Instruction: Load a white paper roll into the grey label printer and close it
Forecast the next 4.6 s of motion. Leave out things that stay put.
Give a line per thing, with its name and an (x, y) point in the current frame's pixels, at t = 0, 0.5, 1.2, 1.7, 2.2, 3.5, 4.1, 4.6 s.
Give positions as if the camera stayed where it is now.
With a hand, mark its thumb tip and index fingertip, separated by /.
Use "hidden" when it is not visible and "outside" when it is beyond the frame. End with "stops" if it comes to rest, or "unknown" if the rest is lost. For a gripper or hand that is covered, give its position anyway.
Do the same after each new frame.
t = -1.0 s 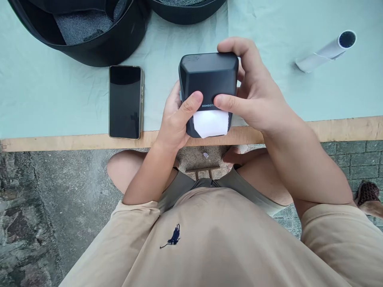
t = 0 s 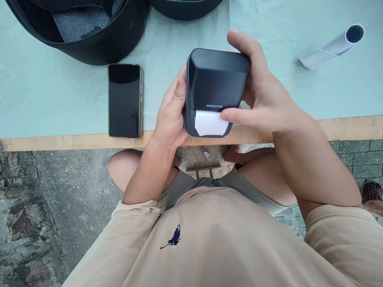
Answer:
grey label printer: (215, 91) (217, 80) (211, 70) (221, 70) (210, 70) (212, 72) (214, 71) (215, 69)
white paper roll with narrow core: (211, 123) (214, 96) (211, 85) (221, 90) (315, 15) (257, 43) stops
white paper roll with wide black core: (332, 47) (332, 47) (332, 47) (332, 47) hidden (332, 49) (333, 33) (296, 47)
left hand: (182, 70)/(204, 66) (194, 89)/(201, 80) (189, 81)/(197, 77) (203, 88)/(209, 78) (188, 83)/(197, 76) (189, 82)/(197, 75) (193, 82)/(199, 74) (194, 81)/(199, 74)
right hand: (223, 120)/(222, 35) (243, 57)/(246, 15) (233, 65)/(224, 60) (230, 92)/(222, 75) (315, 2)/outside (302, 70)/(345, 26) (316, 54)/(334, 7) unknown

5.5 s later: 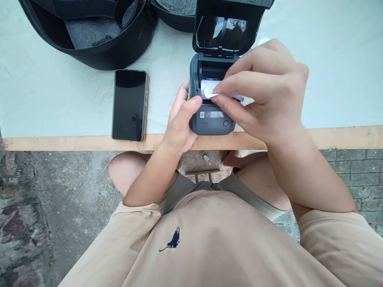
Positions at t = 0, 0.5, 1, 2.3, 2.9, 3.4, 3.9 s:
grey label printer: (214, 78) (211, 76) (219, 78) (217, 97) (214, 110) (214, 99) (228, 95)
white paper roll with wide black core: (215, 89) (213, 95) (219, 100) (214, 129) (218, 124) (212, 125) (222, 106)
left hand: (197, 92)/(202, 82) (208, 107)/(199, 83) (215, 118)/(203, 85) (193, 104)/(206, 86) (186, 93)/(221, 88) (186, 87)/(212, 93) (203, 98)/(223, 95)
right hand: (216, 99)/(216, 98) (241, 74)/(242, 57) (247, 43)/outside (221, 111)/(223, 60) unknown

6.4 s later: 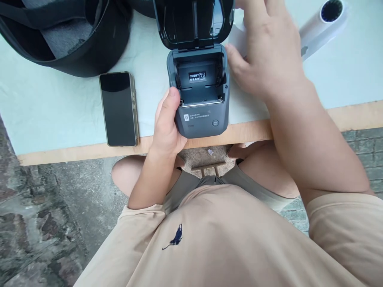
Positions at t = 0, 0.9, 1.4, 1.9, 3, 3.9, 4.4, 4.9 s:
grey label printer: (198, 78) (199, 79) (200, 89) (199, 83) (189, 72) (180, 76) (186, 77) (182, 79)
white paper roll with narrow core: (238, 40) (247, 51) (206, 64) (207, 73) (186, 91) (187, 87) (192, 91) (190, 94)
left hand: (160, 83)/(199, 84) (161, 85)/(196, 82) (172, 87)/(193, 86) (178, 92)/(194, 89) (184, 91)/(189, 87) (184, 97)/(178, 82) (195, 99)/(179, 72) (171, 90)/(177, 78)
right hand: (228, 50)/(237, 5) (241, 59)/(236, 28) (212, 93)/(213, 43) (220, 77)/(205, 68) (193, 105)/(190, 106) (197, 111)/(198, 33) (205, 111)/(205, 36) (200, 117)/(187, 43)

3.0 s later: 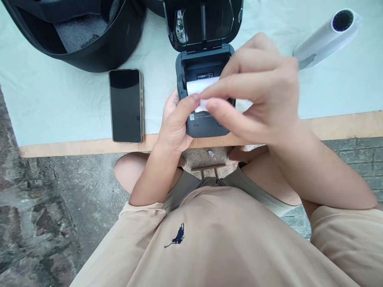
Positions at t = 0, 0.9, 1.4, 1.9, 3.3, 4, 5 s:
grey label printer: (205, 72) (196, 75) (202, 76) (197, 77) (208, 91) (210, 94) (209, 95)
white paper roll with narrow core: (203, 89) (201, 86) (207, 90) (204, 93) (211, 116) (217, 121) (213, 125)
left hand: (198, 90)/(202, 86) (198, 95)/(192, 81) (210, 98)/(193, 71) (186, 88)/(191, 77) (207, 117)/(196, 81) (210, 116)/(199, 79) (173, 82)/(206, 78)
right hand: (209, 103)/(204, 105) (211, 110)/(216, 33) (218, 111)/(223, 37) (214, 116)/(206, 43) (236, 77)/(220, 55) (221, 100)/(220, 23) (223, 83)/(213, 50)

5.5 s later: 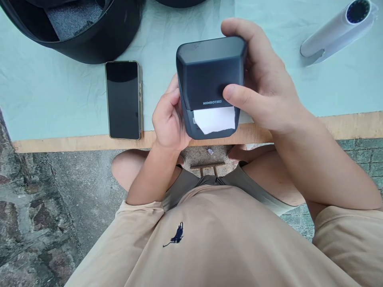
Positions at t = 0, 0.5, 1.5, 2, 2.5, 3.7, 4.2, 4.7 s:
grey label printer: (211, 87) (210, 84) (216, 75) (220, 75) (206, 70) (208, 72) (210, 71) (212, 78)
white paper roll with narrow core: (215, 120) (211, 117) (218, 88) (223, 96) (314, 12) (259, 57) stops
white paper roll with wide black core: (337, 32) (337, 32) (337, 32) (337, 32) hidden hidden hidden (236, 46)
left hand: (182, 85)/(194, 92) (161, 72)/(196, 83) (188, 78)/(211, 68) (198, 81)/(212, 65) (175, 71)/(208, 65) (177, 67)/(213, 63) (173, 65)/(211, 63) (185, 72)/(208, 63)
right hand: (224, 94)/(218, 27) (219, 111)/(220, 13) (232, 77)/(223, 69) (229, 93)/(229, 77) (300, 20)/(282, 21) unknown

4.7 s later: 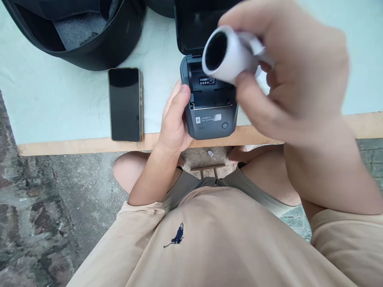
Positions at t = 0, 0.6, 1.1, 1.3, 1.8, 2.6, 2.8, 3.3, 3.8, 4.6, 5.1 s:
grey label printer: (209, 84) (211, 78) (207, 74) (204, 75) (200, 74) (219, 74) (210, 84) (210, 93) (208, 94) (209, 92) (213, 84)
white paper roll with wide black core: (230, 56) (218, 86) (206, 90) (204, 91) (201, 92) (218, 104) (211, 107) (214, 125) (211, 129) (211, 127) (212, 108)
left hand: (184, 79)/(205, 70) (190, 78)/(209, 76) (195, 87)/(197, 76) (197, 87)/(198, 77) (202, 98)/(195, 77) (221, 118)/(207, 82) (216, 111)/(203, 82) (218, 122)/(197, 76) (200, 88)/(203, 79) (171, 81)/(198, 72) (172, 78)/(204, 68)
right hand: (238, 84)/(211, 43) (226, 90)/(216, 90) (209, 114)/(205, 111) (213, 113)/(203, 110) (214, 106)/(215, 56) (262, 24)/outside (231, 84)/(218, 56) (219, 99)/(218, 35) (217, 106)/(216, 44) (217, 112)/(214, 33) (228, 87)/(244, 13)

